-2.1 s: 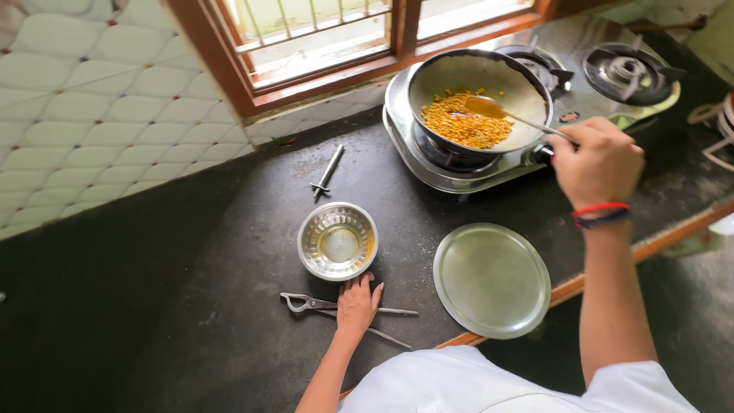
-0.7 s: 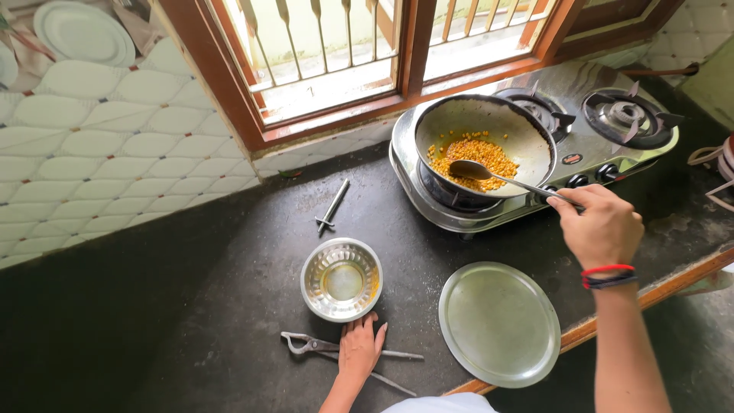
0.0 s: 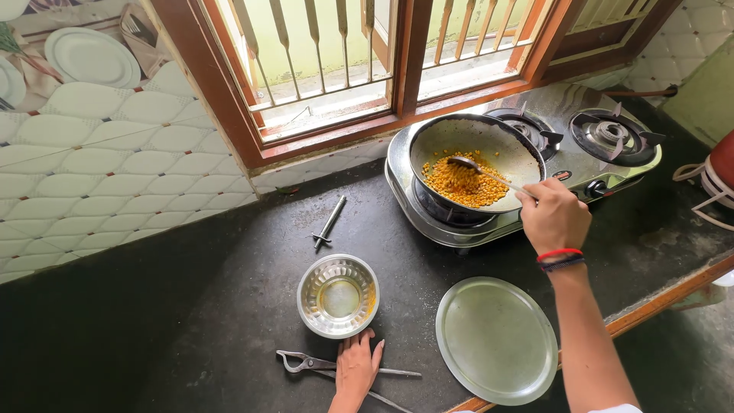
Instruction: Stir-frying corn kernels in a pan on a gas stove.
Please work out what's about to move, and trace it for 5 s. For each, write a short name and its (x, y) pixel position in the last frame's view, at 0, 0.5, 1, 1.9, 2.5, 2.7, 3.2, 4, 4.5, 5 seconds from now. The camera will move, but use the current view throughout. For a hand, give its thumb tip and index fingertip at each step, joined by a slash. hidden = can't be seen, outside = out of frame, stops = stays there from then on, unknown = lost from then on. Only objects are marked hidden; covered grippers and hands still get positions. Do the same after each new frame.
long steel serving spoon: (491, 178) (503, 198) (498, 197) (499, 197) (499, 199) (498, 198) (504, 197) stops
right hand: (523, 192)/(529, 189) (545, 212)/(554, 208) (533, 210)/(541, 206) (533, 209)/(542, 208) (532, 212)/(541, 212) (532, 211)/(541, 211) (539, 210)/(545, 212) stops

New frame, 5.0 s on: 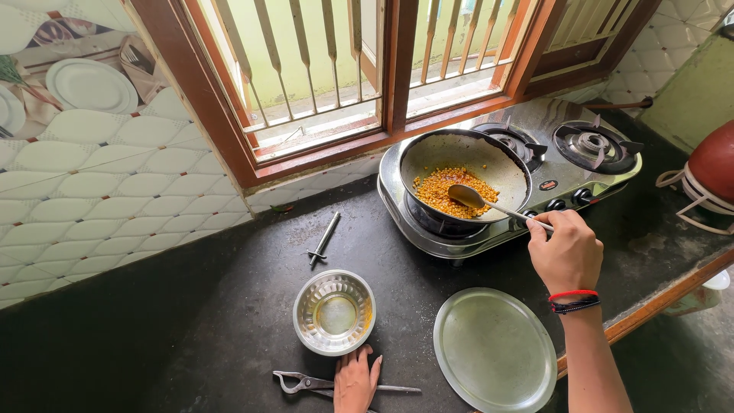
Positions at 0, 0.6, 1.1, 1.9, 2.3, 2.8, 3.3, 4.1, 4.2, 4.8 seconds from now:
long steel serving spoon: (498, 208) (498, 209) (500, 209) (523, 201) (507, 207) (510, 206) (517, 189) (498, 208) (497, 207) (507, 186)
right hand: (532, 219)/(537, 222) (534, 219)/(538, 223) (535, 220)/(540, 223) (553, 215)/(557, 220) (541, 218)/(545, 219) (545, 217)/(547, 219) (542, 202)/(547, 206) (539, 220)/(544, 219) (533, 217)/(538, 219) (533, 198)/(536, 202)

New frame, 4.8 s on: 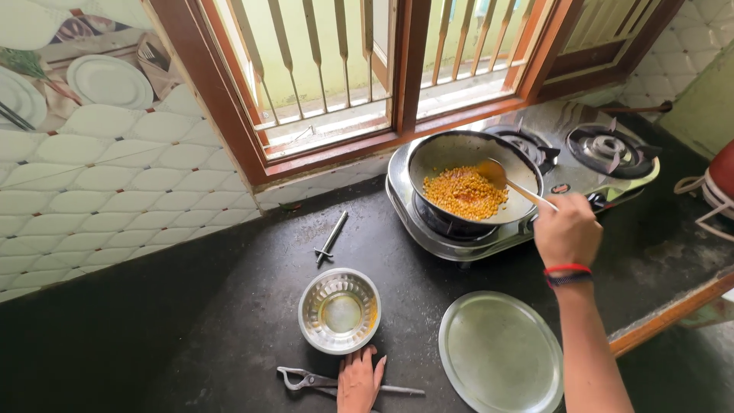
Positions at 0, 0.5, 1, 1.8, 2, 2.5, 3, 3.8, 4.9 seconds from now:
long steel serving spoon: (516, 187) (511, 213) (539, 188) (511, 197) (523, 198) (540, 207) (549, 208) (414, 288) (370, 334)
left hand: (384, 359)/(373, 350) (387, 358)/(375, 349) (388, 356)/(374, 347) (393, 354)/(375, 349) (393, 354)/(375, 349) (393, 354)/(375, 349) (393, 354)/(375, 349) (394, 354)/(374, 345) outside
right hand: (543, 200)/(547, 203) (556, 226)/(564, 223) (565, 204)/(570, 208) (557, 212)/(560, 213) (560, 209)/(566, 214) (557, 252)/(562, 257) (557, 267)/(559, 262) (465, 325)/(456, 329) outside

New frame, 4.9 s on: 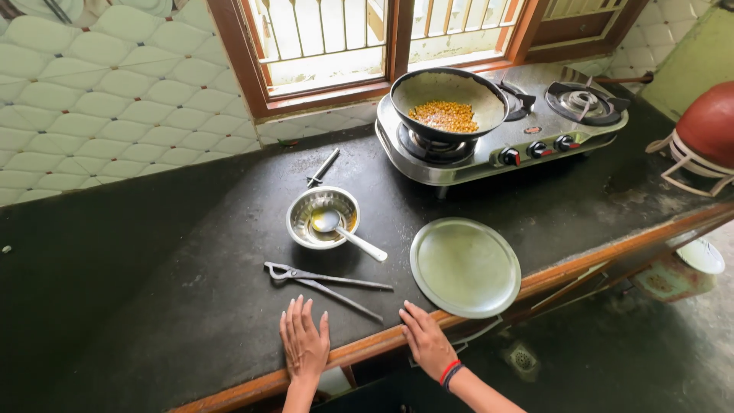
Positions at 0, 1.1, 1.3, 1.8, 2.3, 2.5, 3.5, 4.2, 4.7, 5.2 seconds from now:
left hand: (327, 316)/(309, 300) (308, 322)/(295, 298) (307, 319)/(294, 296) (305, 323)/(301, 315) (304, 322)/(301, 316) (303, 320)/(299, 309) stops
right hand: (405, 328)/(403, 310) (392, 338)/(401, 317) (391, 336)/(403, 315) (388, 339)/(397, 323) (384, 339)/(400, 320) (383, 337)/(401, 318) (384, 336)/(403, 318) (385, 351)/(405, 323) (418, 372)/(416, 334) (605, 411)/(596, 404)

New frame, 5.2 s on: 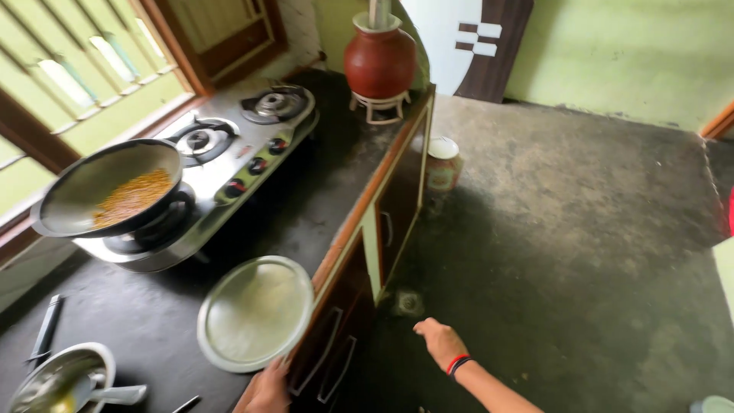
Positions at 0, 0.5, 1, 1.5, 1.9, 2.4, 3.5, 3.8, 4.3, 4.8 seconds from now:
red cloth carry bag: (731, 212) (731, 212) (731, 212) (731, 212) (731, 212) (731, 212) (731, 212) (731, 212) outside outside
left hand: (287, 394)/(286, 390) (411, 262)/(409, 255) (456, 214)/(456, 210) (519, 175)/(520, 174) (527, 171)/(522, 170) (667, 103)/(665, 104) outside outside outside outside
right hand: (422, 331)/(416, 330) (526, 323)/(526, 322) (581, 300)/(580, 310) (620, 291)/(620, 298) (699, 185)/(702, 190) (722, 197)/(722, 207) outside outside outside outside

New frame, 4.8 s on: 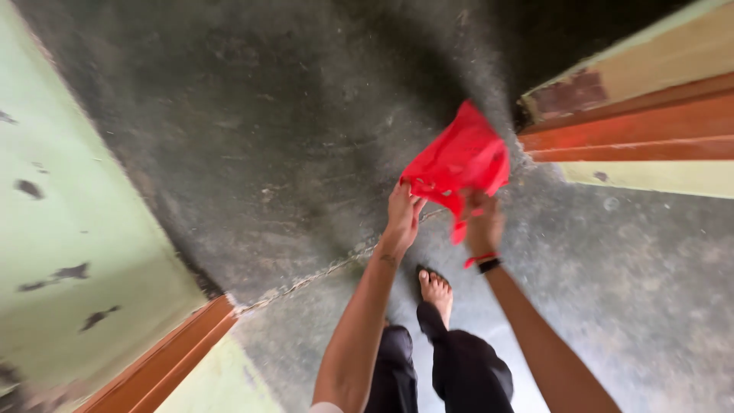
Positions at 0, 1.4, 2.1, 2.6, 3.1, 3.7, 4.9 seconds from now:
right hand: (471, 195)/(466, 194) outside unknown

